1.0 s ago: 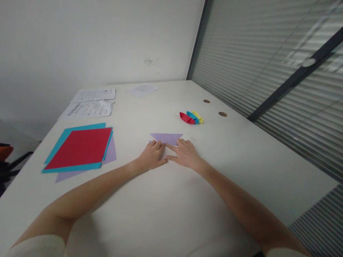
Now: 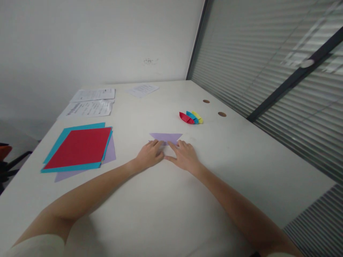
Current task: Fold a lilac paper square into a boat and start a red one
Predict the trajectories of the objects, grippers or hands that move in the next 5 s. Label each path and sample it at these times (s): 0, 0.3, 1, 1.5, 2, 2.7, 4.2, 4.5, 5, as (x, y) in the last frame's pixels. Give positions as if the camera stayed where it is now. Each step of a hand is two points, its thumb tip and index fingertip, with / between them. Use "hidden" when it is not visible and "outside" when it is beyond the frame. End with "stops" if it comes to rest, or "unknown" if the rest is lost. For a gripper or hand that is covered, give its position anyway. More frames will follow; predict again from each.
left hand: (161, 152)/(164, 144) (161, 152)/(161, 150) (162, 153)/(157, 150) (162, 153)/(156, 150) (162, 154)/(156, 150) stops
right hand: (165, 157)/(169, 142) (162, 159)/(164, 143) (158, 161)/(161, 144) (162, 159)/(171, 147) (161, 161)/(167, 145) (159, 162)/(167, 146) (158, 163)/(164, 145) (159, 164)/(163, 143) (161, 163)/(166, 145)

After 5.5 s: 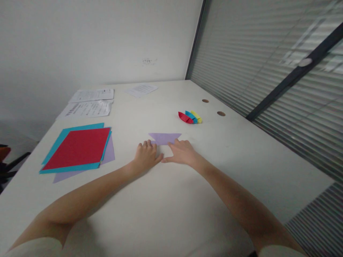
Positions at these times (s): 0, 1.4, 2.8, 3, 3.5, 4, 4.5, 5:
right hand: (160, 160)/(169, 146) (167, 161)/(174, 148) (176, 150)/(176, 144) (177, 149)/(177, 144) (176, 151)/(175, 144) (179, 147)/(178, 147) (177, 149)/(176, 142) (178, 148)/(177, 146)

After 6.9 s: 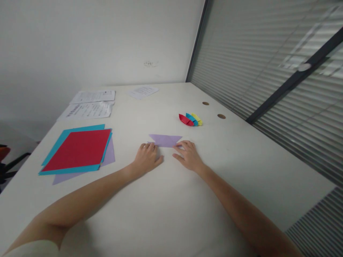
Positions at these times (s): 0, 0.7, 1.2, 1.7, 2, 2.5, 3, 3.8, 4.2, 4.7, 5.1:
left hand: (162, 156)/(157, 148) (165, 159)/(167, 152) (165, 160)/(168, 153) (165, 161)/(171, 158) (166, 162)/(171, 159) (166, 162)/(169, 159) (165, 163)/(169, 159) (164, 162)/(170, 154) (164, 163)/(171, 158) stops
right hand: (173, 154)/(172, 148) (171, 160)/(168, 155) (174, 157)/(168, 156) (172, 156)/(171, 157) stops

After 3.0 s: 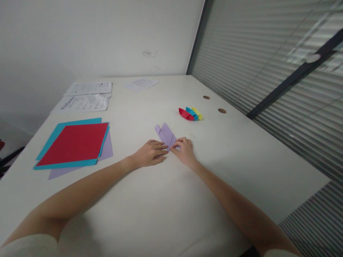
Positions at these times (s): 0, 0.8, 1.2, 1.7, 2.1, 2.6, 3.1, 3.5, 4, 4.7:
folded lilac paper: (167, 137) (167, 137) (167, 137) (167, 137) (167, 137) (167, 137) (167, 137) (167, 137) (167, 137) (155, 145)
left hand: (165, 158)/(168, 154) (163, 157)/(170, 149) (163, 158)/(170, 153) (163, 159)/(170, 153) (164, 159)/(170, 153) (164, 159)/(171, 152) (163, 159)/(170, 153) (163, 159)/(170, 153) (163, 159)/(171, 153) (172, 169)/(172, 152)
right hand: (171, 148)/(172, 149) (170, 148)/(171, 149) (170, 148)/(171, 149) (170, 147)/(171, 149) (171, 147)/(171, 149) (171, 147)/(171, 149) (171, 147)/(172, 149) (176, 152)/(167, 152) (180, 148)/(172, 148) (172, 146)/(171, 145)

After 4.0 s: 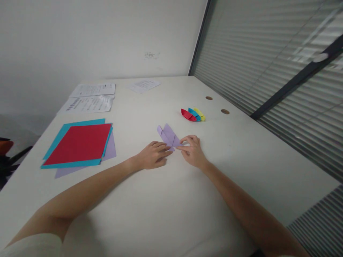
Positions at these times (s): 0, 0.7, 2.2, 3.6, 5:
folded lilac paper: (170, 138) (158, 145) (158, 145) (152, 148) (153, 150)
left hand: (166, 160)/(173, 153) (175, 170)/(175, 153) (172, 165)/(174, 151) (167, 148)/(168, 149) (166, 151)/(166, 150)
right hand: (182, 148)/(174, 149) (174, 147)/(173, 146) (174, 148)/(173, 149) (170, 150)/(170, 151) (170, 153)/(167, 153)

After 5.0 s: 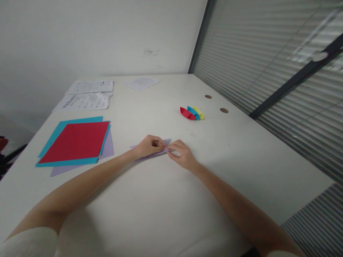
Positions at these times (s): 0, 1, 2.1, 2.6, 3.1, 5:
folded lilac paper: (152, 148) (152, 148) (152, 146) (155, 143) stops
left hand: (165, 149)/(164, 149) (166, 151)/(164, 150) (164, 149)/(164, 151) (167, 151)/(168, 147) (168, 156)/(170, 150) (166, 155)/(170, 150)
right hand: (168, 152)/(165, 151) (166, 150)/(167, 152) (166, 150)/(166, 150) (171, 146)/(170, 148) (171, 146)/(170, 146) (203, 155)/(189, 144)

